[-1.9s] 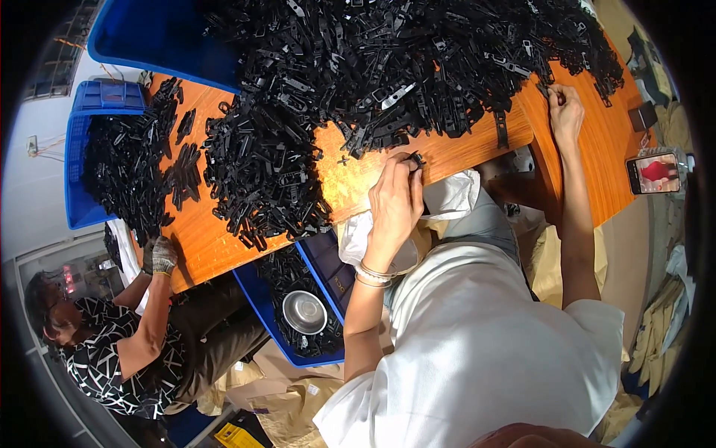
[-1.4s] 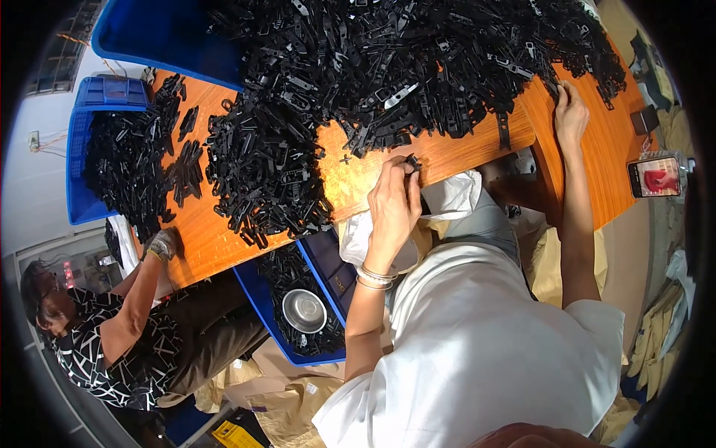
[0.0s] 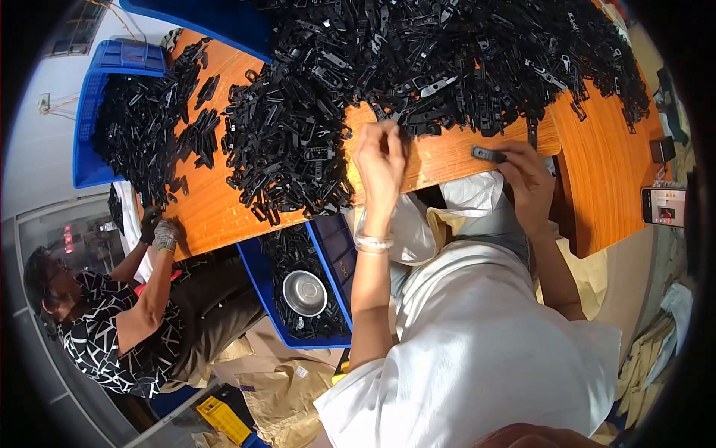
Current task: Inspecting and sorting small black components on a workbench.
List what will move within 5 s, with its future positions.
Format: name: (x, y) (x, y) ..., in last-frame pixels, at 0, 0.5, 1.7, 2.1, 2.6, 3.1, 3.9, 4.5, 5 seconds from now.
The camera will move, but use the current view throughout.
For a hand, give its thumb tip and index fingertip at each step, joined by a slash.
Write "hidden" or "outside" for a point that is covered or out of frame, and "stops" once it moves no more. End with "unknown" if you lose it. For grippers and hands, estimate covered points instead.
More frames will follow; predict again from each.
black plastic buckle frame: (486, 153) (475, 147) (435, 158) (433, 164) (444, 160) (437, 162) (446, 184) (447, 190) hidden
black plastic cover strip: hidden hidden hidden hidden hidden (363, 116) (441, 172) (447, 185) hidden
left hand: (395, 129)/(398, 124) (376, 112)/(373, 109) (444, 167)/(444, 158) (444, 169)/(443, 170) (357, 107)/(355, 106) (354, 120)/(349, 118) (449, 195)/(448, 164) (455, 194)/(450, 174) (348, 131)/(343, 129)
right hand: (503, 165)/(499, 155) (494, 158)/(489, 151) (461, 165)/(461, 161) (458, 169)/(453, 156) (469, 165)/(462, 153) (464, 167)/(458, 154) (470, 179)/(465, 152) (471, 186)/(466, 173) (473, 193)/(471, 186)

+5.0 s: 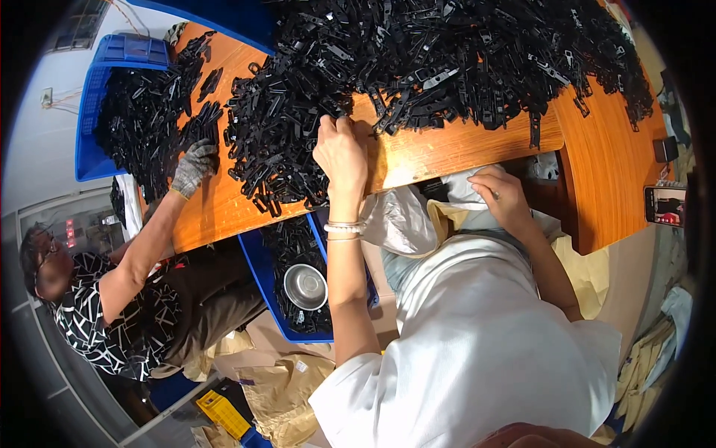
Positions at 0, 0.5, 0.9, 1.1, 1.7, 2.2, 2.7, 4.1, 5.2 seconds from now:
black plastic buckle frame: hidden hidden (431, 122) (472, 147) (536, 153) (581, 142) (529, 152) (479, 152) (451, 170)
black plastic lever strip: (535, 129) (535, 129) (535, 129) (535, 129) (535, 129) (534, 123) (510, 143) hidden hidden
left hand: (351, 123)/(346, 122) (343, 106)/(334, 114) (433, 135)/(421, 111) (464, 162)/(463, 135) (509, 164)/(514, 159) (527, 144)/(525, 139) (509, 135)/(517, 133) (353, 97)/(346, 95) (456, 183)/(453, 158)
right hand: (477, 186)/(474, 180) (535, 152)/(532, 148) (564, 111)/(565, 106) (513, 149)/(512, 138) (559, 160)/(560, 147) (590, 158)/(586, 149) (548, 156)/(540, 158) (500, 152)/(491, 142) (471, 172)/(465, 148)

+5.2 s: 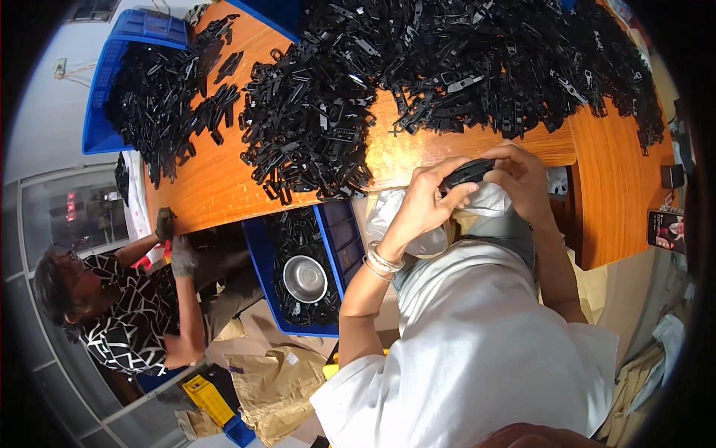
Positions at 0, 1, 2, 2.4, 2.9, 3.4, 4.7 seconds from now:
black plastic buckle frame: hidden hidden (369, 94) (370, 96) (422, 115) (485, 148) (491, 156)
left hand: (471, 186)/(470, 162) (380, 115)/(379, 102) (387, 104)/(381, 96) (387, 102)/(376, 95) (411, 111)/(410, 98) (478, 157)/(478, 127) (429, 117)/(430, 107)
right hand: (487, 177)/(483, 154) (550, 154)/(549, 149) (608, 148)/(609, 142) (607, 142)/(606, 133) (601, 133)/(600, 122) (503, 150)/(504, 143) (504, 162)/(501, 165)

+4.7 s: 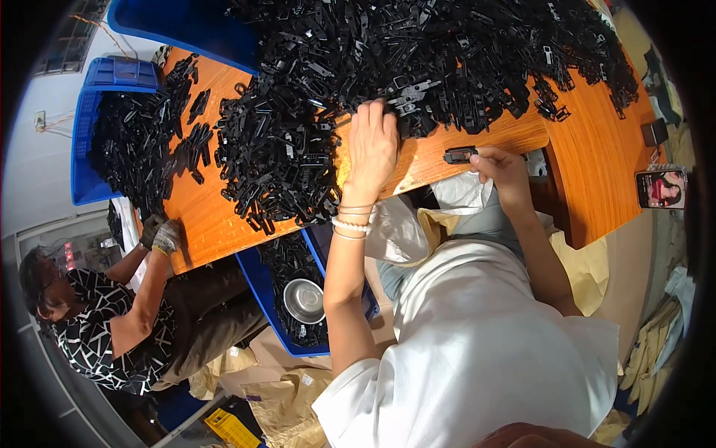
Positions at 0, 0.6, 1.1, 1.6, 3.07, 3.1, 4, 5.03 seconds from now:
black plastic buckle frame: (460, 155) (442, 163) (433, 170) (428, 178) (439, 171) (440, 172) (437, 184) hidden
black plastic cover strip: hidden hidden hidden hidden (376, 145) (383, 145) (433, 180) hidden
black plastic buckle frame: hidden hidden hidden hidden hidden hidden (354, 176) (397, 154)
left hand: (391, 127)/(390, 118) (411, 154)/(422, 159) (433, 165)/(438, 170) (433, 180)/(434, 181) (365, 130)/(374, 120) (378, 137)/(388, 127) (440, 197)/(436, 169) (399, 166)/(392, 161)
right hand: (473, 158)/(471, 161) (463, 166)/(459, 160) (456, 178)/(453, 167) (451, 182)/(444, 170) (459, 173)/(450, 161) (460, 172)/(450, 160) (457, 184)/(448, 161) (549, 115)/(551, 108)

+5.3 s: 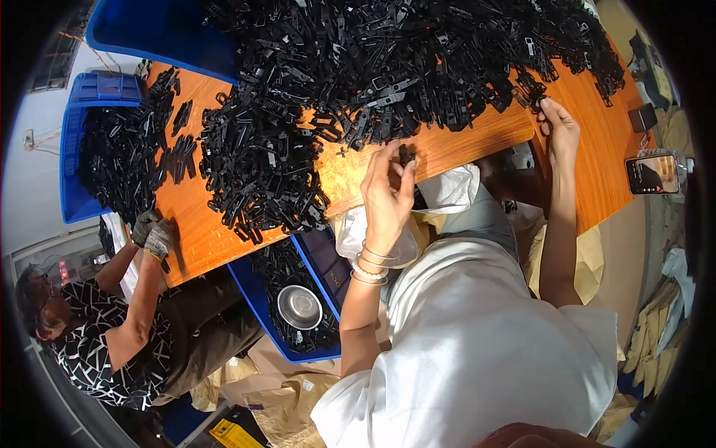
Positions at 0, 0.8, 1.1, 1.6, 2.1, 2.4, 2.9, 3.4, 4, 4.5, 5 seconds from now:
black plastic buckle frame: (405, 156) (447, 163) (455, 164) (447, 155) (419, 158) (420, 162) (409, 171) (419, 170) (425, 165) (412, 169) (412, 178)
black plastic cover strip: hidden hidden hidden hidden hidden hidden hidden hidden (275, 104) (370, 138) (404, 165)
left hand: (410, 165)/(396, 143) (443, 176)/(434, 151) (435, 169)/(434, 158) (386, 146)/(373, 145) (393, 156)/(397, 162) (399, 156)/(414, 173) (419, 171)/(421, 179) (305, 113)/(302, 121) (294, 116)/(291, 114) (361, 163)/(354, 152) (410, 191)/(397, 163)
right hand: (543, 101)/(539, 99) (463, 173)/(458, 164) (470, 174)/(465, 162) (462, 159)/(459, 154) (441, 159)/(438, 154) (438, 169)/(438, 165) (434, 174)/(426, 157) (443, 166)/(433, 156) (447, 163)/(436, 154) (437, 168)/(426, 151) (438, 176)/(427, 147)

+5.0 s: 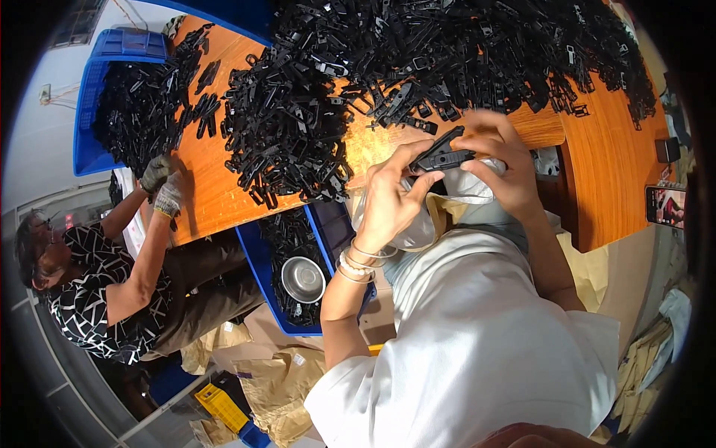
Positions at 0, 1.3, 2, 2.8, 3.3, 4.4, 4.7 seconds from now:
black plastic buckle frame: hidden (355, 122) (465, 153) (490, 131) (446, 138) (459, 144) (452, 149)
left hand: (439, 175)/(429, 144) (364, 133)/(359, 130) (464, 165)/(462, 138) (401, 116)/(395, 115) (435, 150)/(437, 145) (326, 62)/(329, 56) (324, 64)/(331, 58)
right hand: (470, 164)/(463, 132) (505, 158)/(503, 152) (510, 152)/(506, 138) (501, 140)/(499, 135) (469, 137)/(463, 141) (481, 144)/(472, 136) (474, 147)/(466, 137)

